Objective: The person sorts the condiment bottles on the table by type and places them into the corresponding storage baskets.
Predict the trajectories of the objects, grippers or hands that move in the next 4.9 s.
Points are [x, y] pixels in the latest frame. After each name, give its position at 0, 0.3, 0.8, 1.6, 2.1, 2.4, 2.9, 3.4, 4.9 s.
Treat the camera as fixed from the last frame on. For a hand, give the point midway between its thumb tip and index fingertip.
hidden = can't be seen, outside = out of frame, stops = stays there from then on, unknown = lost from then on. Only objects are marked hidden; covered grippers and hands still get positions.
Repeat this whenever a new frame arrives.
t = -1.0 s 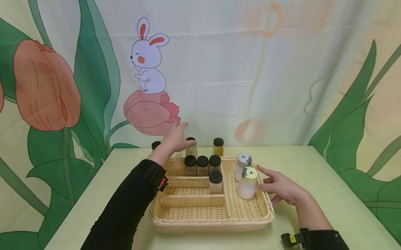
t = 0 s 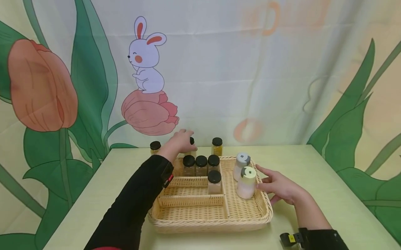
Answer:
black-capped jar of white seasoning: [191, 147] [191, 147] [190, 147] [188, 148] [186, 148] [186, 147] [183, 145] [182, 141] [173, 132]
left hand: [195, 139] [197, 142] [193, 142] [190, 143] [189, 142] [190, 141] [188, 136] [187, 133] [178, 122]

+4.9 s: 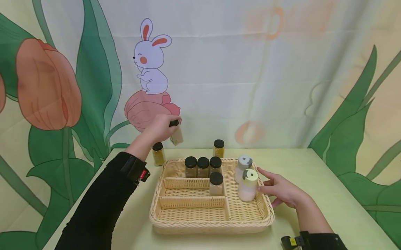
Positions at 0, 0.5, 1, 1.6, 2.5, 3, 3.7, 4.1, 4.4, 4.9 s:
black-capped jar of white seasoning: [176, 133] [178, 132] [179, 135] [188, 139] [194, 150] [196, 156] [200, 164] [201, 169] [202, 173] [202, 177]
left hand: [181, 123] [182, 122] [184, 125] [192, 129] [198, 140] [200, 147] [205, 154] [206, 161] [206, 165] [207, 168]

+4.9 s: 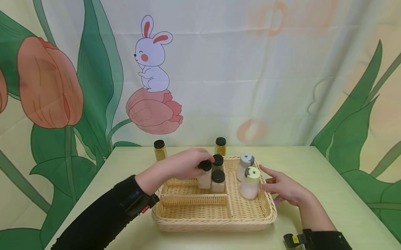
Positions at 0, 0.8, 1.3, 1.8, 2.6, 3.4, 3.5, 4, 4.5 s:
left hand: [209, 166] [209, 175] [209, 177] [208, 178] [207, 178] [205, 163] [205, 159] [207, 137] [209, 131]

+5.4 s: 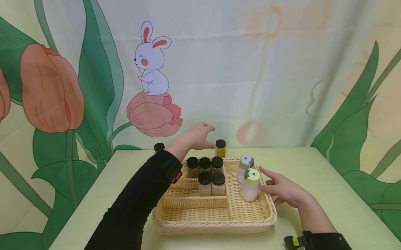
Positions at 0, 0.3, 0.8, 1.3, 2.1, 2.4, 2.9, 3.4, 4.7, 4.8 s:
black-capped jar of yellow seasoning: [221, 149] [221, 149] [222, 147] [221, 147] [211, 150] [210, 150] [206, 149] [203, 146] [195, 133] [196, 132]
left hand: [214, 137] [219, 142] [219, 144] [221, 144] [212, 149] [211, 149] [207, 146] [206, 140] [199, 126] [200, 124]

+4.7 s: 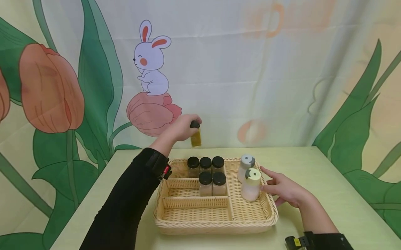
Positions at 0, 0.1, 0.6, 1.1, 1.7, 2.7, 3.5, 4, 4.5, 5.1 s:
black-capped jar of yellow seasoning: [195, 134] [196, 133] [193, 133] [195, 134] [196, 138] [201, 146] [205, 158] [211, 168] [213, 175] [215, 186]
left hand: [200, 126] [200, 125] [199, 125] [200, 126] [201, 130] [206, 138] [210, 149] [215, 157] [217, 165] [222, 175]

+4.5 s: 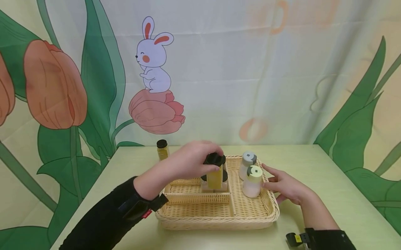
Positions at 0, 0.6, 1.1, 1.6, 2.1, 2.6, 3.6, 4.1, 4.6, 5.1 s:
black-capped jar of yellow seasoning: [215, 172] [217, 183] [219, 191] [222, 197] [223, 201] stops
left hand: [219, 162] [224, 172] [225, 180] [225, 187] [225, 194] [226, 197] [226, 196] [227, 181] [214, 161] [194, 141]

